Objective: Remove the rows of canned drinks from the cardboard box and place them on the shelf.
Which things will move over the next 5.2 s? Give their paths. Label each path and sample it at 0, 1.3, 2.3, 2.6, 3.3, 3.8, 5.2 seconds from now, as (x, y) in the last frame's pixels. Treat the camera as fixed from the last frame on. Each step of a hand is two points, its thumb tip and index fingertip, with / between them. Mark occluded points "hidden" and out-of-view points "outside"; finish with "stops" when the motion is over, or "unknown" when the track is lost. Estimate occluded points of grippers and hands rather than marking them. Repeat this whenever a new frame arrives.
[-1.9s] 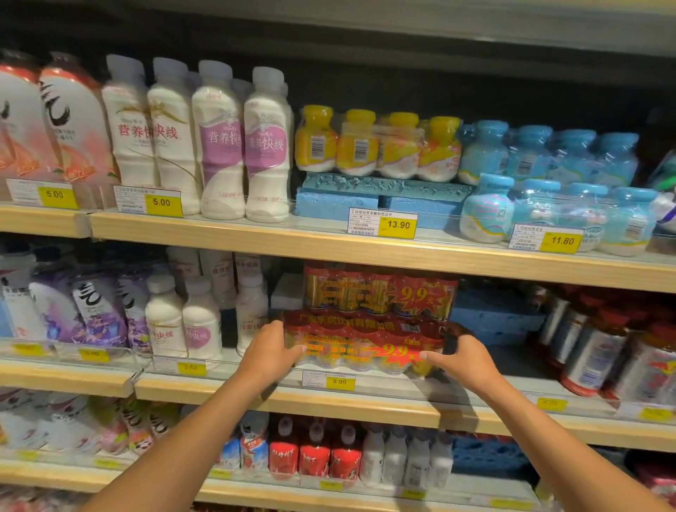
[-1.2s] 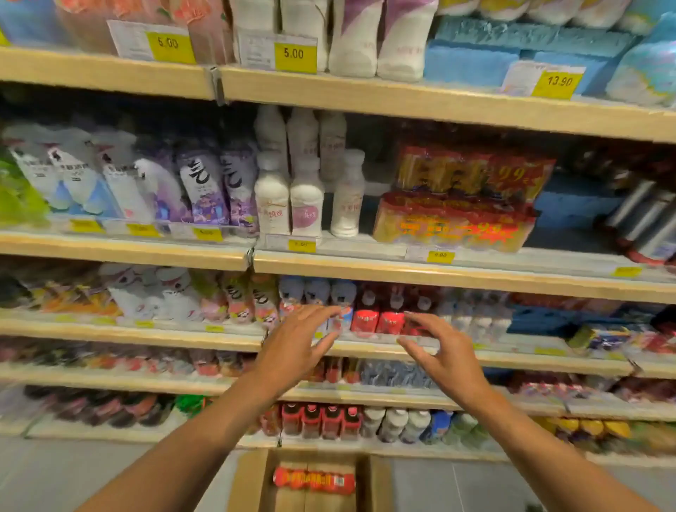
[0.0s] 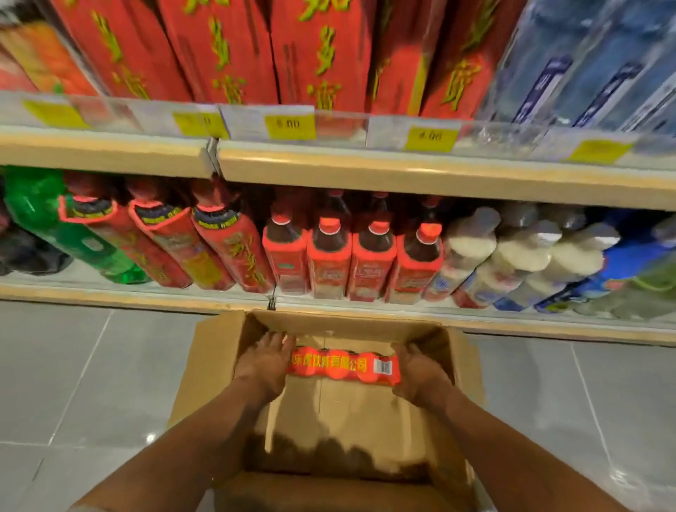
red shrink-wrapped row of cans: (340, 365) (384, 270) hidden hidden hidden hidden hidden
left hand: (280, 372)/(289, 328) (218, 272)/(226, 212) unknown
right hand: (393, 380)/(396, 344) (533, 330)/(507, 264) unknown

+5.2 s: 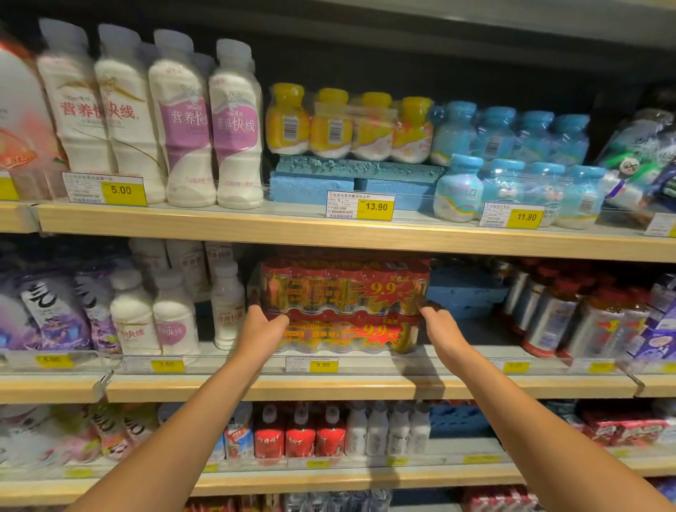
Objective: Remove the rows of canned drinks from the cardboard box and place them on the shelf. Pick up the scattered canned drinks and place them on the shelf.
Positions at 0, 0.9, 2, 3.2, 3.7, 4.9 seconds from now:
left hand: (285, 318)/(273, 316) (391, 384)/(351, 315) outside outside outside outside
right hand: (421, 307)/(415, 317) (529, 411)/(571, 388) outside outside outside outside

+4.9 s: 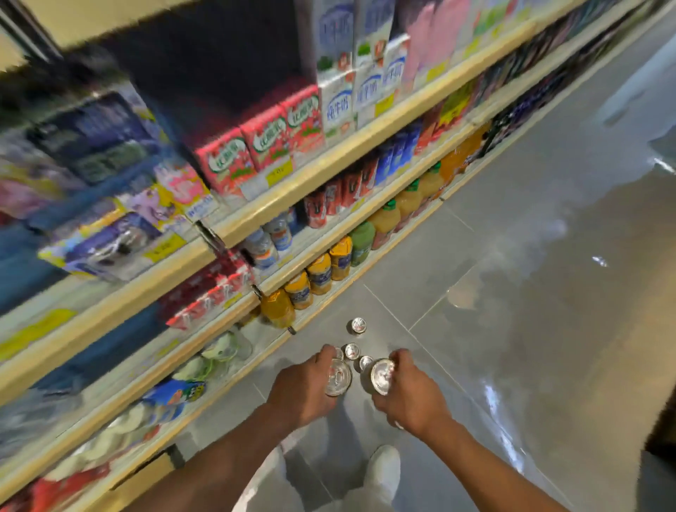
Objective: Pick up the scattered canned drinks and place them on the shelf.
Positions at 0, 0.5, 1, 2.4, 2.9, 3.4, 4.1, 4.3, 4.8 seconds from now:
gold drink can: (336, 377) outside hidden hidden hidden hidden hidden hidden hidden
gold drink can: (381, 377) (191, 320) hidden hidden hidden hidden hidden hidden hidden
left hand: (347, 392)/(336, 359) outside unknown
right hand: (369, 392)/(388, 364) (183, 402)/(197, 259) unknown

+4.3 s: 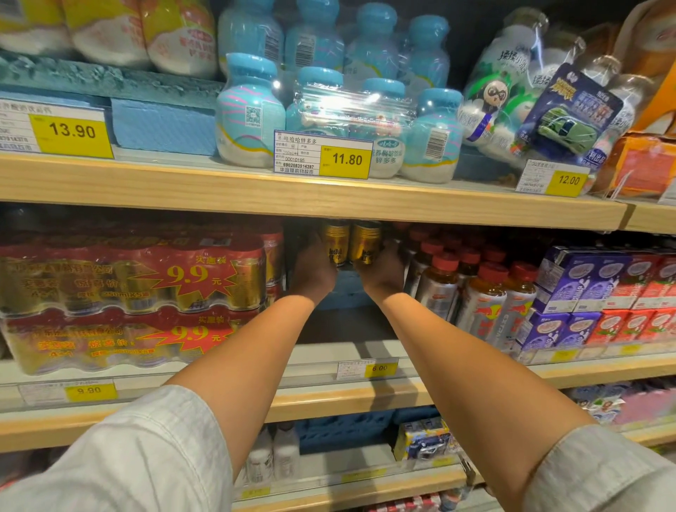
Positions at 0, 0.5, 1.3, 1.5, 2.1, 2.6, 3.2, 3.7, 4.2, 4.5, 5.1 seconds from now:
gold drink can: outside outside outside outside outside outside outside outside outside outside (561, 399)
gold drink can: hidden hidden hidden hidden outside outside outside outside outside outside (675, 464)
left hand: (329, 261)/(323, 239) (342, 271)/(299, 237) (487, 422)/(429, 371) (566, 492)/(516, 432) outside outside outside outside outside outside (580, 418)/(525, 351)
right hand: (354, 259)/(377, 244) (348, 273)/(381, 255) (493, 425)/(501, 377) (580, 500)/(592, 456) outside outside outside outside outside outside outside

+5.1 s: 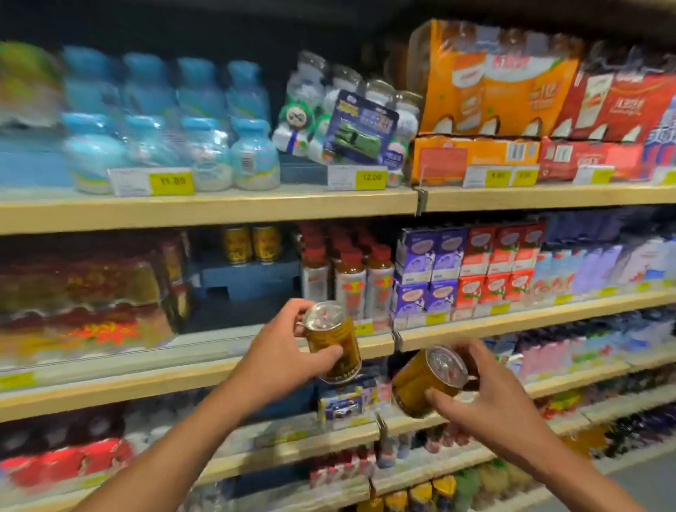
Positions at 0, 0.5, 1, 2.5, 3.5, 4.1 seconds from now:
gold drink can: (332, 341) (215, 308) (219, 305) (237, 289) (238, 286) hidden
gold drink can: (430, 381) (292, 304) (259, 297) (275, 288) (267, 283) hidden
left hand: (342, 353)/(324, 311) (230, 306)/(206, 317) (231, 309)/(218, 288) (242, 303)/(223, 281) (277, 346)/(281, 315) outside
right hand: (424, 395)/(441, 351) (280, 311)/(299, 276) (245, 299)/(260, 296) (269, 299)/(283, 285) (258, 369)/(238, 358) outside

